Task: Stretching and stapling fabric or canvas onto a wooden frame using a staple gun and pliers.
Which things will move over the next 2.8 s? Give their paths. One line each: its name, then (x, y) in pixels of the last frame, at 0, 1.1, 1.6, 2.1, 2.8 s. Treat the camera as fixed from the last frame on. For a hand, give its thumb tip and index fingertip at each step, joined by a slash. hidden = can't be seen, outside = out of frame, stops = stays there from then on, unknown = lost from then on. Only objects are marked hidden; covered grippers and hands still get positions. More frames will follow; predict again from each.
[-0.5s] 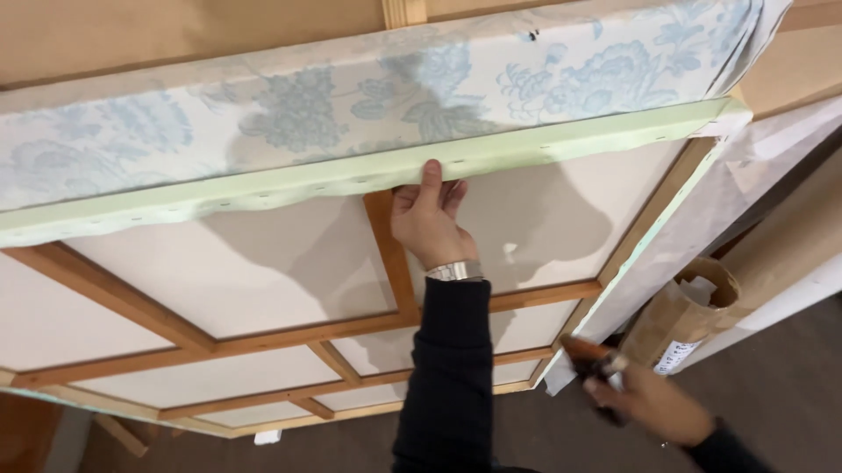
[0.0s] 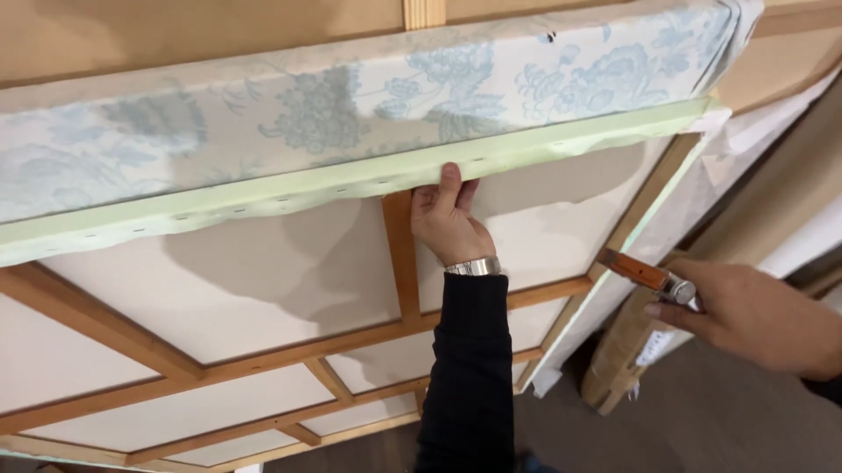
orange and silver staple gun: (651, 280) (442, 142) (449, 148) (460, 154) hidden
left hand: (448, 165)/(444, 167) (452, 137)/(454, 145) (459, 138)/(458, 145) (460, 152)/(455, 152) (444, 152)/(451, 148)
right hand: (651, 309)/(675, 287) (456, 96)/(475, 77) (472, 106)/(486, 69) (489, 125)/(490, 87) (783, 431)/(780, 423)

